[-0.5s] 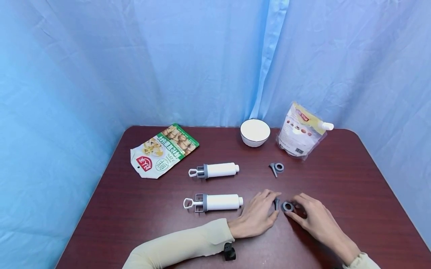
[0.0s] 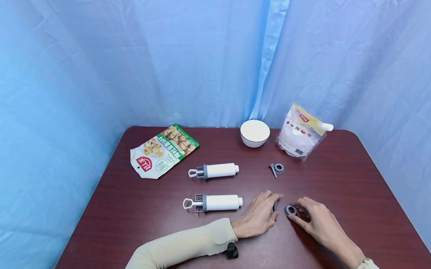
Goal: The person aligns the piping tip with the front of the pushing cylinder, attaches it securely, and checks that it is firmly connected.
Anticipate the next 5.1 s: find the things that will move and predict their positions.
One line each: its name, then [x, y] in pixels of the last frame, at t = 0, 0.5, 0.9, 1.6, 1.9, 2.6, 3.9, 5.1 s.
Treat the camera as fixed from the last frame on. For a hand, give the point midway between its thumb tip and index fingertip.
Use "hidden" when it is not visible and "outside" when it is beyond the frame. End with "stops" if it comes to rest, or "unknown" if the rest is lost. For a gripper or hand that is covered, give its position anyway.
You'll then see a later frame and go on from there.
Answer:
gray piping tip: [275, 206] [278, 221] [282, 220] [276, 197] [272, 191] [264, 193] stops
gray coupler ring: [291, 211] [291, 211] [289, 209] [287, 200] [283, 198] [271, 193] [258, 192] [255, 190]
left hand: [282, 203] [286, 212] [288, 213] [275, 192] [270, 189] [264, 189] [258, 190] [237, 190]
right hand: [292, 211] [292, 211] [290, 208] [289, 201] [287, 198] [275, 194] [261, 192] [259, 191]

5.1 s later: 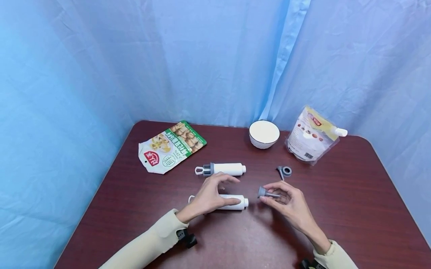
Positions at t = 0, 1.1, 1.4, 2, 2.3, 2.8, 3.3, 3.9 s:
gray piping tip: [271, 194] [270, 199] [269, 201] stops
gray coupler ring: [262, 192] [261, 197] [260, 198] [257, 200] stops
left hand: [243, 191] [225, 202] [226, 201] [231, 203] stops
right hand: [266, 193] [265, 198] [263, 200] [261, 200] stops

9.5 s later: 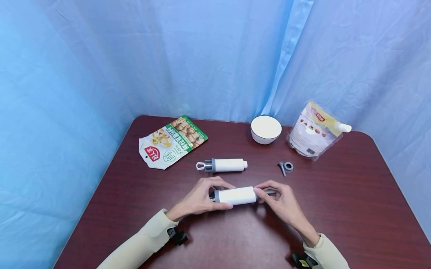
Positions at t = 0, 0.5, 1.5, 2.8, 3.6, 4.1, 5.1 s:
gray piping tip: [270, 193] [271, 194] [268, 192] [268, 192] [264, 192] [262, 192] [261, 202]
right hand: [259, 189] [258, 187] [257, 190] [257, 189] [256, 193] [253, 192] [253, 201]

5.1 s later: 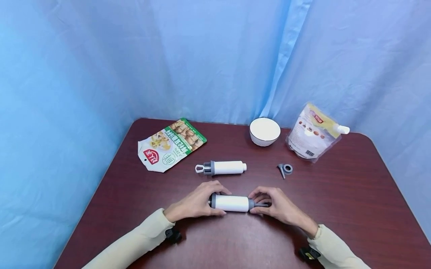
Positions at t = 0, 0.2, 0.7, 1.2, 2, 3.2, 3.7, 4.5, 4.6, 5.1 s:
gray piping tip: [281, 170] [281, 170] [281, 170] [281, 170] [283, 170] [280, 173] [278, 170] [273, 166] [272, 167] [268, 173]
gray coupler ring: [288, 169] [288, 169] [288, 169] [288, 169] [289, 170] [291, 175] [290, 176] [284, 173] [283, 173] [278, 175]
left hand: [232, 202] [235, 198] [254, 180] [275, 173] [285, 164] [281, 168] [277, 167] [271, 165] [270, 165] [268, 171]
right hand: [252, 203] [255, 200] [276, 191] [294, 179] [292, 170] [294, 174] [293, 176] [288, 173] [287, 174] [281, 175]

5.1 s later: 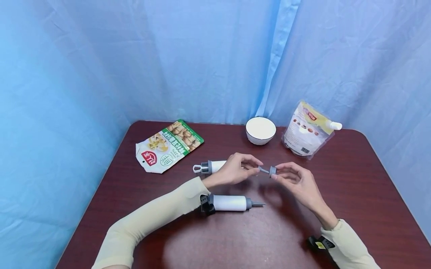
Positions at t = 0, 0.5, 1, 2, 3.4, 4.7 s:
gray coupler ring: [273, 172] [269, 172] [263, 172] [258, 171] stops
left hand: [264, 168] [260, 168] [262, 171] [258, 172] [239, 164] [225, 166]
right hand: [277, 172] [273, 172] [268, 173] [262, 171] stops

